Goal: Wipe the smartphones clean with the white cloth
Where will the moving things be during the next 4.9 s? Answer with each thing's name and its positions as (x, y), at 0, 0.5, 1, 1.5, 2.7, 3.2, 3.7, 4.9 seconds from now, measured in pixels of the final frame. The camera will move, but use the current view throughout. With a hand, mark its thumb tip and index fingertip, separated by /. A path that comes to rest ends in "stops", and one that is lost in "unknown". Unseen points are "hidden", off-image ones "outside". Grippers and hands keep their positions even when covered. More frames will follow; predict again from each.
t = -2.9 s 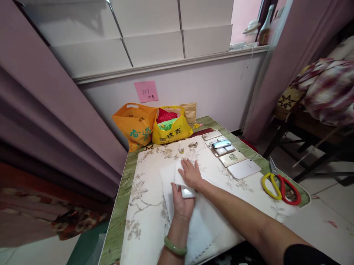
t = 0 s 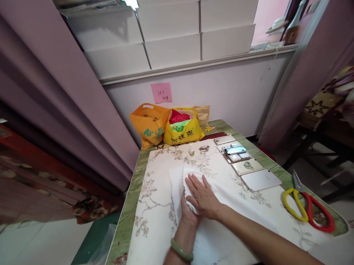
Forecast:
small white smartphone: hidden (195, 189) (195, 189) hidden (201, 190) (199, 177) (191, 170) (209, 176)
white cloth: (205, 194) (212, 185) (219, 189) (201, 192) (214, 188) (209, 188) (206, 186) (219, 189)
left hand: (189, 188)/(196, 181) (189, 184)/(194, 178) (188, 184)/(196, 179) (191, 185)/(195, 177) (197, 183)/(194, 179) (201, 169)/(200, 174) (182, 164)/(184, 168) (208, 176)/(209, 184)
right hand: (189, 195)/(186, 179) (208, 174)/(209, 166) (214, 167)/(215, 171) (194, 174)/(194, 172) (210, 167)/(205, 166) (204, 169)/(199, 171) (202, 171)/(198, 173) (212, 163)/(206, 166)

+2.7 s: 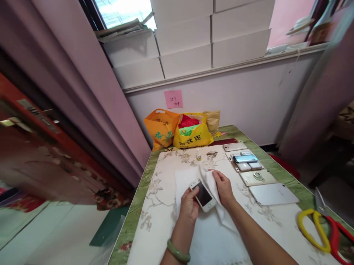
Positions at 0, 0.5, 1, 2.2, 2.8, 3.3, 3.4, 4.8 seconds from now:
small white smartphone: (202, 195) (202, 182) (195, 174) (212, 182) (207, 173) (203, 177) (203, 177) (212, 175)
white cloth: (217, 195) (211, 194) (209, 192) (222, 196) (218, 195) (214, 192) (214, 192) (224, 197)
left hand: (199, 187)/(197, 183) (204, 174)/(203, 179) (186, 167)/(188, 172) (211, 182)/(212, 190) (205, 176)/(206, 181) (207, 167)/(204, 169) (207, 168)/(203, 170) (214, 181)/(211, 186)
right hand: (214, 173)/(210, 172) (207, 175)/(203, 176) (205, 176)/(202, 178) (217, 169)/(211, 172) (211, 172)/(207, 174) (208, 176)/(206, 177) (209, 175)/(205, 176) (217, 169)/(213, 175)

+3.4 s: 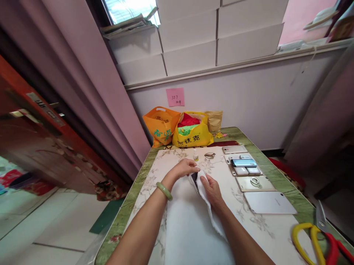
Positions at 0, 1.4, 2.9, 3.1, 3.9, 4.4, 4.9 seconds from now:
small white smartphone: (195, 179) (205, 178) (194, 175) (195, 184) (192, 176) (197, 186) (201, 188)
white cloth: (205, 195) (215, 201) (208, 198) (207, 201) (208, 199) (210, 201) (210, 202)
left hand: (200, 170)/(196, 171) (207, 184)/(203, 189) (195, 175)/(194, 175) (197, 180)/(196, 179) (192, 172)/(192, 175) (205, 191)/(201, 188) (204, 192)/(201, 195)
right hand: (201, 178)/(199, 178) (210, 172)/(207, 177) (205, 174)/(201, 175) (201, 178)/(199, 178) (200, 178)/(197, 177) (205, 174)/(204, 176) (204, 174)/(203, 176)

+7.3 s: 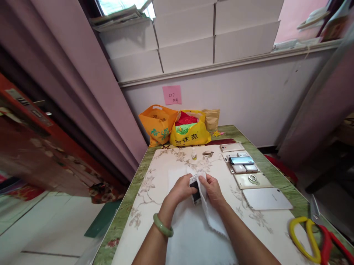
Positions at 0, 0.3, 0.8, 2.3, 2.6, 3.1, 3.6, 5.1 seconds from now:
small white smartphone: (195, 189) (193, 180) (196, 174) (201, 182) (196, 185) (198, 191) (198, 183) (194, 188)
white cloth: (206, 201) (205, 197) (212, 198) (214, 198) (210, 201) (211, 203) hidden (209, 199)
left hand: (196, 191)/(196, 185) (196, 181)/(194, 178) (197, 172)/(192, 173) (201, 181)/(197, 178) (198, 185)/(198, 182) (197, 191)/(199, 187) (197, 181)/(197, 181) (197, 184)/(195, 188)
right hand: (201, 177)/(198, 178) (199, 178)/(196, 179) (207, 171)/(201, 173) (208, 173)/(204, 177) (201, 175)/(201, 176) (200, 179)/(199, 177) unknown

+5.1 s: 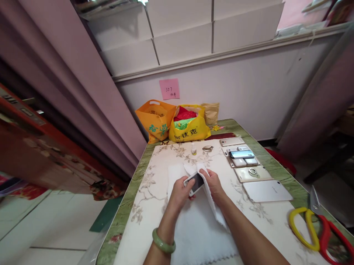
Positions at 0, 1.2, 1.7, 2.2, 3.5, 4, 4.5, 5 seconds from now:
small white smartphone: (194, 183) (204, 180) (203, 170) (198, 170) (189, 177) (194, 180) (195, 183) (197, 188)
left hand: (197, 180)/(195, 184) (202, 183)/(202, 192) (201, 175)/(200, 184) (195, 177)/(195, 187) (190, 173)/(189, 172) (197, 177)/(196, 175) (197, 177)/(196, 178) (195, 178)/(196, 184)

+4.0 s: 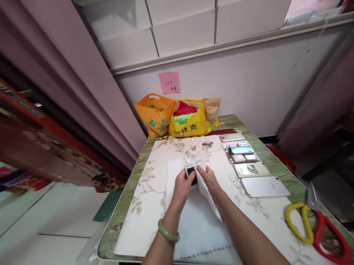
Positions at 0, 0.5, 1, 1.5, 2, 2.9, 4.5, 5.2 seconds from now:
small white smartphone: (192, 174) (193, 177) (194, 183) (192, 163) (198, 181) (198, 182) (194, 187) (190, 183)
white cloth: (205, 190) (206, 187) (203, 187) (199, 183) (202, 184) (206, 187) (206, 189) hidden
left hand: (195, 172)/(194, 170) (194, 171)/(194, 173) (192, 173)/(194, 179) (186, 160)/(191, 167) (195, 176)/(197, 184) (197, 176)/(198, 183) (200, 177)/(198, 182) (183, 177)/(195, 175)
right hand: (200, 165)/(196, 165) (199, 168)/(197, 170) (195, 171)/(194, 171) (196, 169)/(192, 170) unknown

